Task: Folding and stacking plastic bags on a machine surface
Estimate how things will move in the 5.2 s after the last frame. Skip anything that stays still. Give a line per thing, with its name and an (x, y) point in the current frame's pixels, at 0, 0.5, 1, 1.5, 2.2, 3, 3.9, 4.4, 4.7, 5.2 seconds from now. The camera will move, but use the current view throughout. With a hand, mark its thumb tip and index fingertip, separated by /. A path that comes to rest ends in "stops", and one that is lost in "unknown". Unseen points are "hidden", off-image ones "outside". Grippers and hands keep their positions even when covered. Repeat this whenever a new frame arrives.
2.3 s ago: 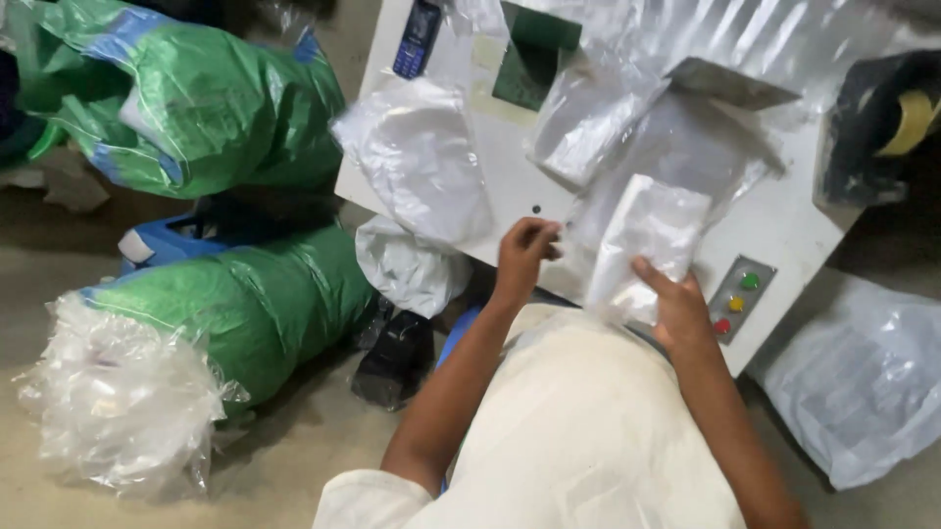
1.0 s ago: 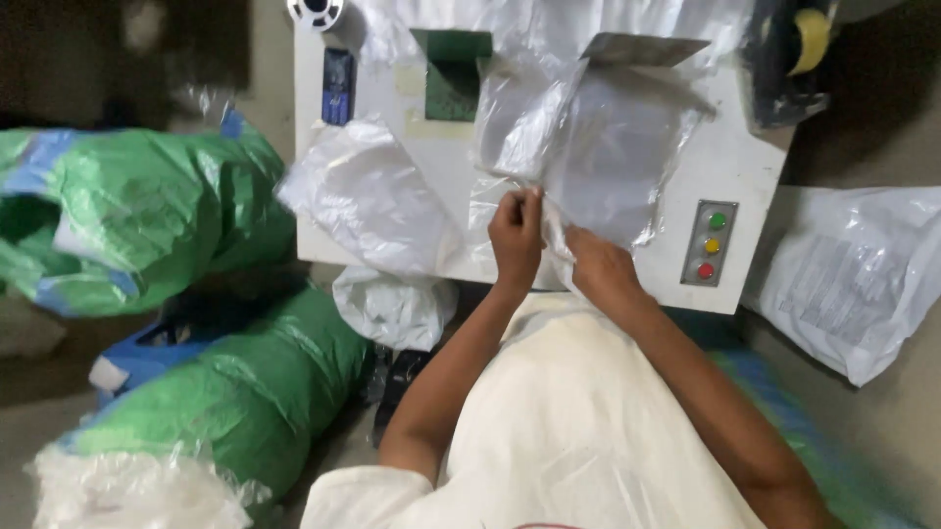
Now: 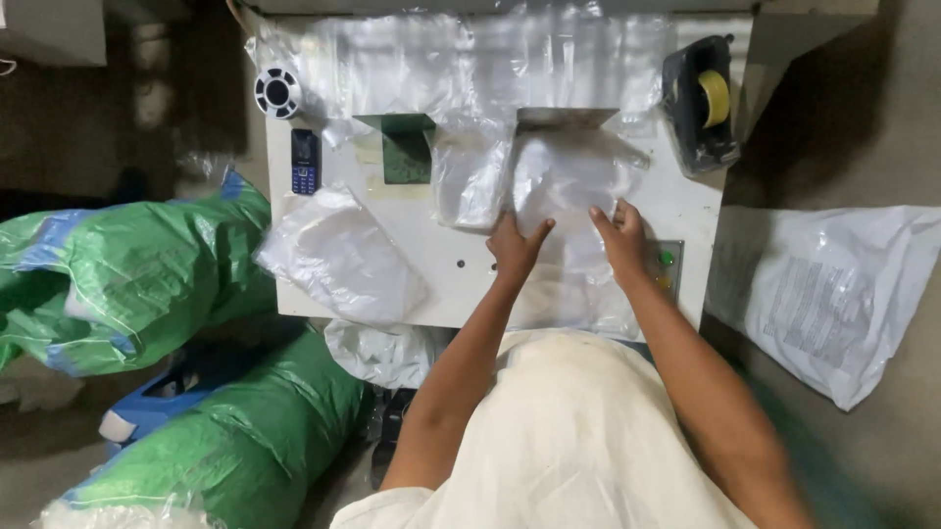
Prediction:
folded bundle of clear plastic bags: (573, 304) (573, 304) (573, 304) (573, 304) (536, 284) (536, 300) (520, 305) (501, 310) (519, 316) (622, 285)
stack of clear plastic bags: (568, 198) (605, 221) (593, 331) (544, 249) (588, 235) (530, 288) (510, 294) (492, 301) (519, 299) (631, 277)
single clear plastic bag: hidden hidden hidden hidden hidden (335, 257) (342, 261) (347, 265) (510, 291) (549, 245)
left hand: (557, 219)/(520, 215) (569, 279)/(563, 252) (539, 323)/(516, 279) (529, 261)/(509, 260) (513, 322)/(517, 306) (532, 306)/(518, 267) (376, 286)/(382, 294) (411, 276)/(409, 282) (493, 275)/(499, 267) (590, 250)/(583, 250)
right hand: (593, 207)/(621, 203) (612, 257)/(608, 237) (592, 318)/(578, 332) (545, 272)/(553, 251) (598, 266)/(617, 246) (529, 277)/(574, 272) (537, 301)/(543, 278) (543, 285)/(548, 283) (574, 289)/(583, 282) (618, 275)/(624, 264)

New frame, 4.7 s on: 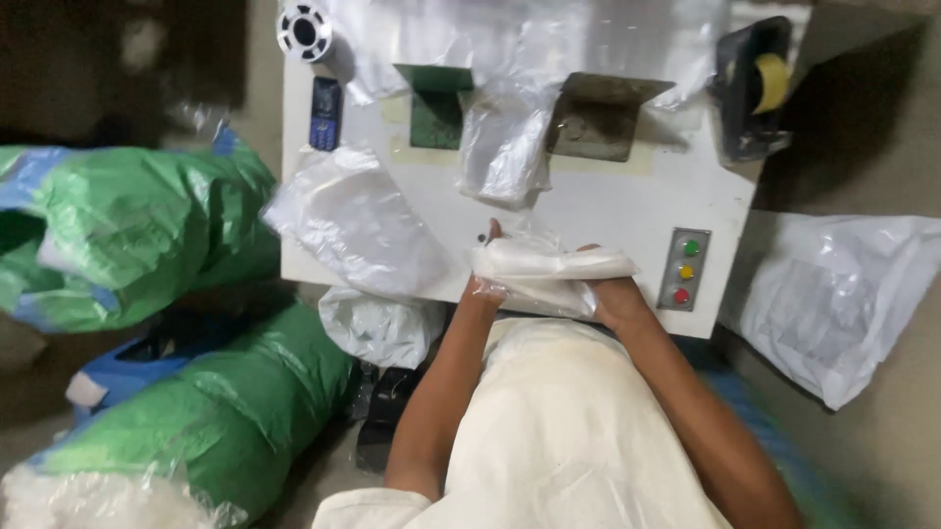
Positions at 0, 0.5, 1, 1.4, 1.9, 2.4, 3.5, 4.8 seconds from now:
folded bundle of clear plastic bags: (544, 285) (646, 260) (625, 218) (610, 228) (594, 246) (578, 268) (586, 267) (612, 211)
stack of clear plastic bags: (553, 264) (652, 253) (622, 216) (609, 225) (593, 246) (576, 268) (585, 268) (611, 212)
single clear plastic bag: (522, 264) (576, 216) (609, 209) (605, 225) (594, 246) (577, 268) (586, 267) (612, 211)
left hand: (506, 246)/(512, 239) (618, 224)/(609, 223) (680, 234)/(673, 227) (709, 234)/(709, 233) (604, 230)/(616, 203) (580, 246)/(573, 232) (591, 244)/(578, 239) (606, 224)/(605, 223)
right hand: (599, 263)/(608, 256) (642, 252)/(648, 241) (628, 261)/(640, 244) (662, 238)/(659, 238) (618, 212)/(628, 177) (589, 253)/(605, 198) (601, 248)/(601, 229) (760, 155)/(769, 156)

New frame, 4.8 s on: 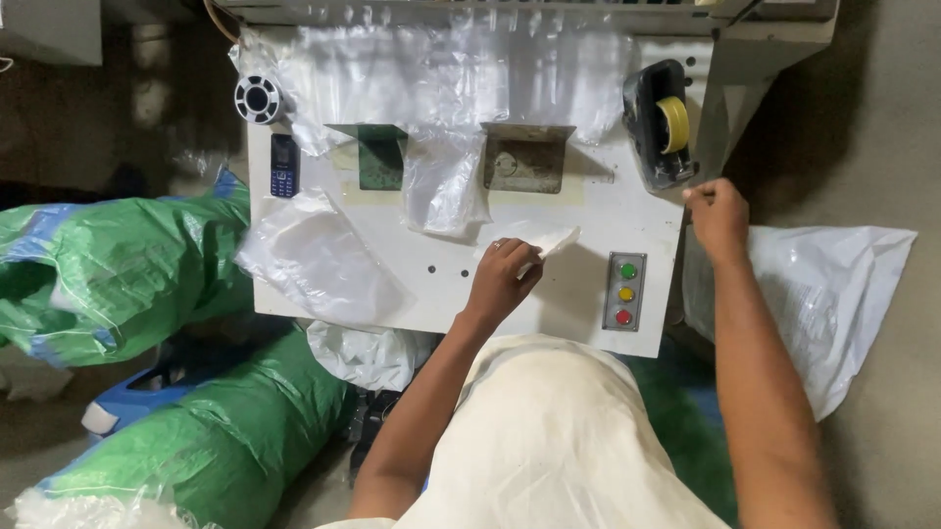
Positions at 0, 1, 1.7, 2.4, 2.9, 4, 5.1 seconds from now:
folded bundle of clear plastic bags: (541, 253) (548, 273) (459, 201) (450, 199) stops
stack of clear plastic bags: (541, 253) (548, 273) (459, 201) (450, 199) stops
single clear plastic bag: (541, 253) (547, 273) (458, 200) stops
left hand: (538, 264)/(534, 264) (429, 194)/(422, 187) (438, 171)/(414, 170) (385, 199)/(390, 209) (396, 212)/(403, 228) (395, 247)/(399, 242) (280, 97)/(319, 107)
right hand: (688, 191)/(699, 191) (547, 260)/(566, 260) (461, 165)/(489, 160) (524, 229)/(533, 256) (532, 244)/(535, 272) (549, 243)/(544, 268) (632, 74)/(614, 100)

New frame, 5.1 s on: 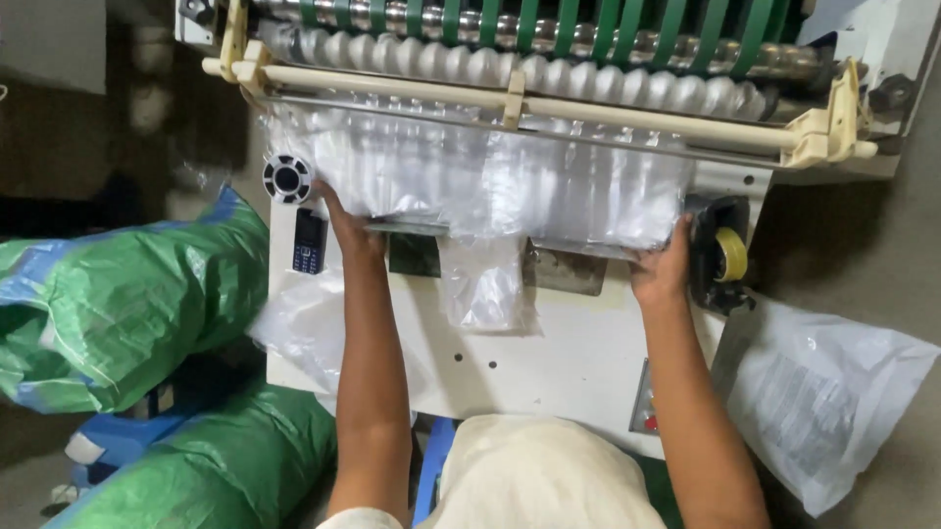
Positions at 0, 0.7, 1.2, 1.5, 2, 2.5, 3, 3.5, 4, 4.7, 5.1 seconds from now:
stack of clear plastic bags: (595, 194) (588, 193) (787, 296) (797, 412) outside (609, 482) (564, 444) (609, 432) (595, 438) (590, 422) (609, 431)
stack of clear plastic bags: (404, 173) (431, 175) (449, 273) (572, 354) (570, 308) stops
left hand: (316, 190)/(352, 188) (369, 155)/(371, 188) (427, 328)/(423, 316) (555, 341)/(549, 318) outside/(612, 506) (592, 500)/(570, 456) (564, 439)/(553, 408) outside (393, 382)/(394, 398) (447, 386)/(432, 381) (443, 376)/(437, 380)
right hand: (693, 205)/(663, 211) (615, 204)/(632, 214) (774, 320)/(850, 297) (805, 415)/(878, 357) outside (689, 482)/(608, 441) (596, 484)/(601, 435) (586, 453)/(607, 415) (570, 452)/(596, 414) (567, 440)/(596, 417) (586, 449)/(612, 430)

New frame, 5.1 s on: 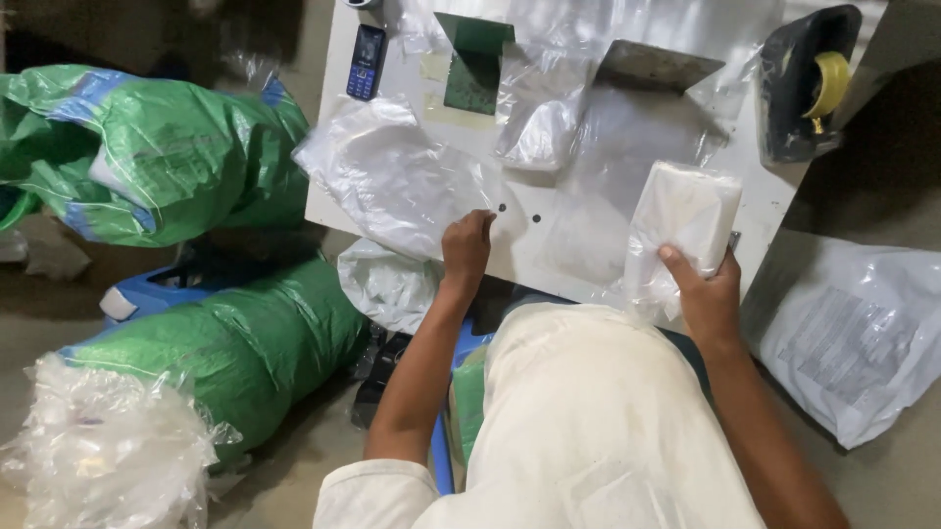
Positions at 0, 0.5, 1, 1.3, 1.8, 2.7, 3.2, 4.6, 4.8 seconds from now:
stack of clear plastic bags: (681, 235) (611, 217) (628, 254) (635, 221) (631, 273) (631, 273) (631, 273) (594, 240) (594, 260)
stack of clear plastic bags: (625, 154) (625, 154) (625, 154) (625, 154) (638, 168) (657, 302) (643, 233) (593, 225) (600, 238)
left hand: (492, 214)/(485, 219) (567, 194)/(588, 209) (651, 253)/(646, 249) (707, 258)/(711, 256) (637, 171)/(577, 166) (648, 311)/(625, 256) (644, 220)/(622, 210) (575, 253)/(569, 216) (567, 250)/(515, 208)
right hand: (656, 245)/(683, 238) (607, 235)/(621, 214) (637, 250)/(636, 240) (670, 258)/(661, 248) (666, 194)/(708, 189) (681, 296)/(647, 297) (666, 255)/(687, 236) (585, 229)/(624, 214) (603, 259)/(618, 221)

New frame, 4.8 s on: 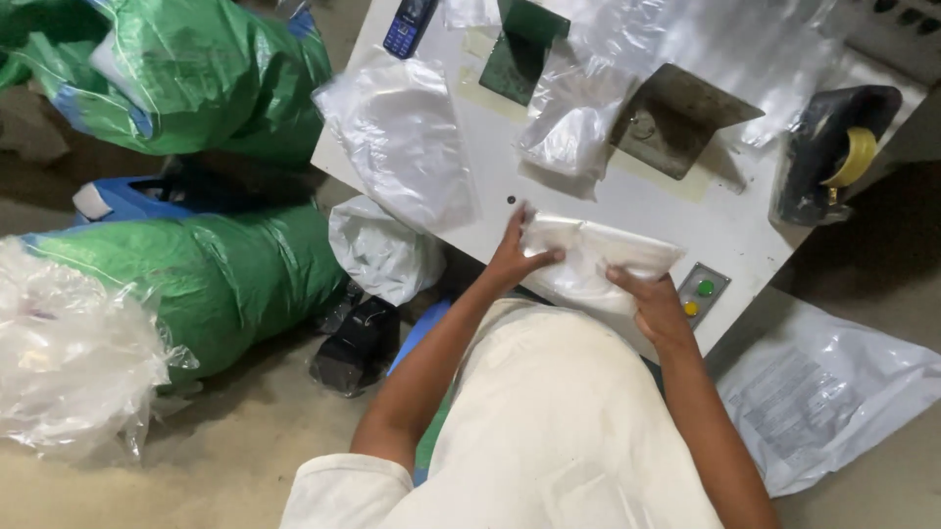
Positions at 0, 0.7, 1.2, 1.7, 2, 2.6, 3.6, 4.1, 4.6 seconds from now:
stack of clear plastic bags: (588, 272) (624, 270) (621, 269) (615, 285) (620, 291) (691, 299) (617, 288) (604, 278) (610, 282)
stack of clear plastic bags: (600, 253) (635, 256) (637, 256) (637, 277) (651, 281) (741, 314) (636, 295) (617, 283) (627, 283)
single clear plastic bag: (400, 144) (412, 145) (410, 142) (456, 161) (591, 262) (717, 281) (637, 295) (617, 283) (628, 283)
left hand: (566, 256)/(525, 201) (469, 205)/(460, 204) (462, 173)/(460, 182) (516, 180)/(509, 185) (607, 260)/(601, 260) (754, 318)/(751, 313) (632, 253)/(666, 228) (621, 257)/(617, 241) (622, 256)/(629, 240)
right hand: (597, 273)/(622, 241) (610, 283)/(627, 251) (615, 283)/(631, 256) (636, 293)/(651, 271) (652, 295)/(669, 278) (683, 323)/(680, 321) (639, 263)/(676, 229) (621, 264)/(668, 216) (633, 268)/(646, 249)

